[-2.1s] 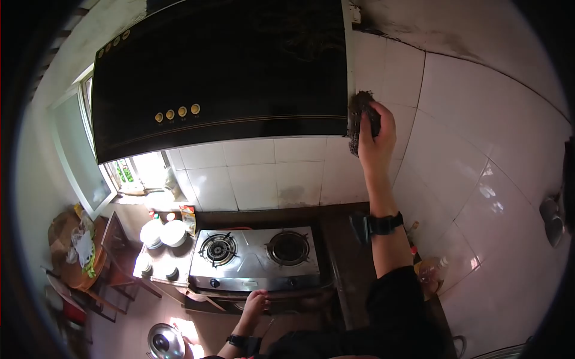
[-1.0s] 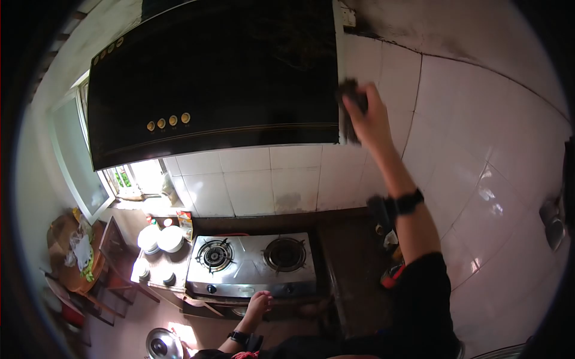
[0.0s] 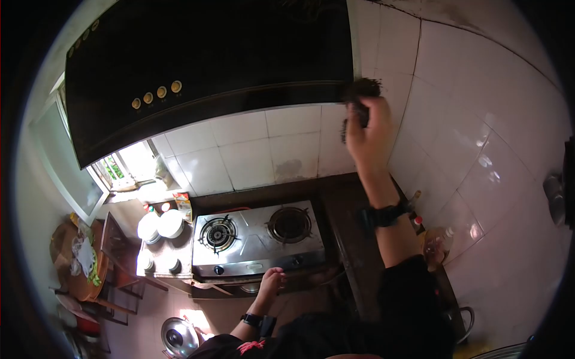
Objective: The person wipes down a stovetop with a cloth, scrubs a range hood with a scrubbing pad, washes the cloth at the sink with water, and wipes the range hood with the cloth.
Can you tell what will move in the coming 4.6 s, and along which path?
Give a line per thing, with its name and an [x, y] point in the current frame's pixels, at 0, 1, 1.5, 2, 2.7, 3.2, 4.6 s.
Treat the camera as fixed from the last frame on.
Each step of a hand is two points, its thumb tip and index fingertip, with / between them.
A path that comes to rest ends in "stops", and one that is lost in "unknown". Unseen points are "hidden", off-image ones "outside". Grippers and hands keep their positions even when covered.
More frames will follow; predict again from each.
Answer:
dark steel wool scrubbing pad: [360, 101] [357, 106] [298, 115] [264, 116] [83, 171] [110, 153] [66, 154]
left hand: [280, 275]/[281, 270] [257, 281]/[259, 277] [263, 286]/[263, 282] [265, 291]/[266, 286] [185, 304]/[185, 300] [175, 310]/[175, 306] [170, 305]/[171, 302]
right hand: [355, 109]/[363, 99] [339, 107]/[345, 96] [307, 119]/[306, 107] [284, 121]/[282, 108] [92, 167]/[85, 166] [110, 153]/[104, 147] [71, 159]/[65, 152]

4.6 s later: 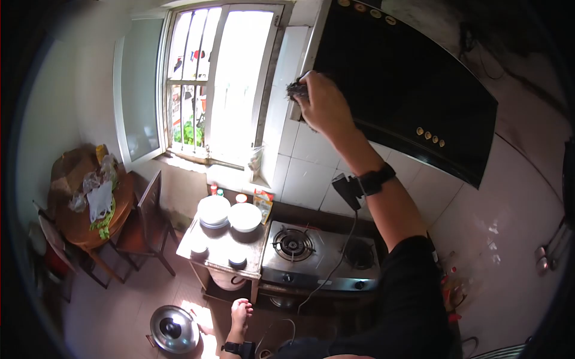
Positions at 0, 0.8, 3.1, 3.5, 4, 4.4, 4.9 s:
dark steel wool scrubbing pad: [299, 90] [286, 111] hidden [314, 103] [306, 79] [341, 103] [376, 144]
left hand: [245, 303]/[246, 300] [266, 286]/[268, 281] [246, 302]/[248, 298] [258, 297]/[259, 293] [260, 303]/[261, 299] [268, 297]/[268, 294] [285, 299]/[285, 295]
right hand: [300, 100]/[305, 87] [295, 118]/[293, 111] [298, 115]/[301, 115] [319, 107]/[318, 97] [310, 85]/[312, 77] [334, 106]/[334, 99] [379, 152]/[381, 142]

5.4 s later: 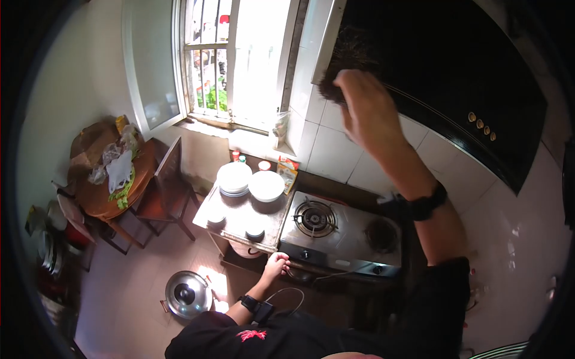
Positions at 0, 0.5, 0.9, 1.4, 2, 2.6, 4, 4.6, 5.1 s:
dark steel wool scrubbing pad: [334, 88] [327, 90] [302, 83] [306, 49] outside [326, 5] outside outside outside
left hand: [285, 259]/[286, 256] [275, 256]/[279, 254] [280, 259]/[284, 256] [273, 251]/[277, 248] [270, 250]/[274, 247] [264, 247]/[268, 244] [257, 237]/[260, 234] [261, 237]/[265, 234] [267, 155]/[270, 147]
right hand: [353, 102]/[349, 86] [348, 105]/[339, 86] [314, 98]/[303, 82] [313, 56]/[306, 44] outside [329, 2]/outside outside outside outside

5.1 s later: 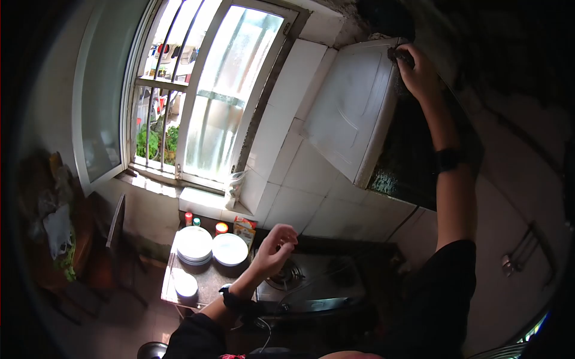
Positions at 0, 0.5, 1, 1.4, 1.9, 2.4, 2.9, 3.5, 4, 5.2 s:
dark steel wool scrubbing pad: [401, 57] [409, 44] [365, 171] [375, 189] hidden hidden hidden hidden hidden hidden
left hand: [293, 244]/[294, 236] [348, 137]/[357, 110] [318, 213]/[323, 186] [370, 194]/[386, 159] [407, 210]/[410, 170] [446, 228]/[457, 205] [419, 216]/[427, 188] [432, 219]/[443, 198] [461, 229]/[468, 214] [445, 225]/[453, 207]
right hand: [400, 53]/[401, 43] [400, 44]/[407, 38] [366, 169]/[368, 161] [368, 177]/[371, 166] [386, 184]/[391, 178] [442, 208]/[446, 204] [409, 204]/[411, 197] [424, 208]/[426, 204] [452, 225]/[454, 222] [440, 216]/[441, 212]

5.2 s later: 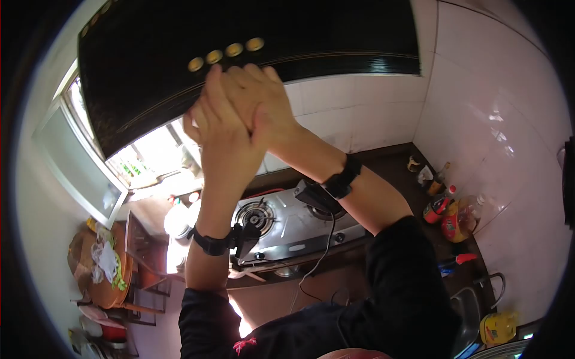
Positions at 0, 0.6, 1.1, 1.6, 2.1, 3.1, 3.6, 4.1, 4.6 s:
dark steel wool scrubbing pad: hidden [424, 47] [422, 11] outside outside outside outside [424, 38] [430, 70]
left hand: [262, 107]/[220, 68] [443, 119]/[445, 85] [406, 161]/[407, 138] [386, 170]/[386, 147] [370, 171]/[367, 149] [357, 175]/[354, 151] [335, 186]/[327, 160] [353, 198]/[351, 173] [376, 214]/[376, 189]
right hand: [217, 103]/[227, 92] [423, 48]/[429, 41] [416, 4]/outside outside outside outside outside [417, 29]/[422, 22] [422, 52]/[426, 44]

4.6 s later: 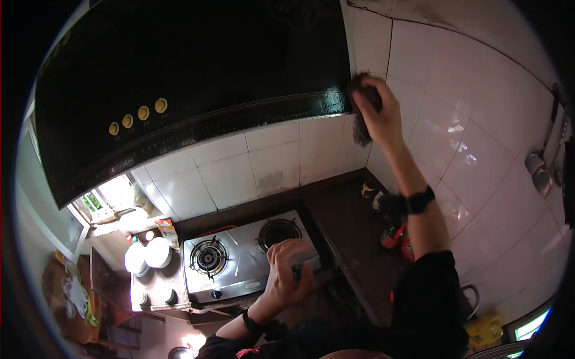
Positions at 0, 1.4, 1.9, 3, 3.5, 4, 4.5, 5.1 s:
dark steel wool scrubbing pad: [364, 103] [327, 131] [292, 143] [235, 159] [198, 172] [164, 183] [127, 195] [99, 208]
left hand: [305, 266]/[301, 243] [231, 291]/[222, 272] [205, 299]/[199, 283] [215, 309]/[209, 297] [170, 307]/[166, 298] [149, 306]/[144, 297] [133, 306]/[128, 299] [123, 319]/[116, 313]
right hand: [354, 83]/[360, 73] [325, 110]/[333, 104] [295, 120]/[309, 111] [235, 137]/[244, 134] [200, 147]/[206, 141] [159, 161]/[162, 156] [119, 177]/[122, 172] [90, 192]/[93, 188]

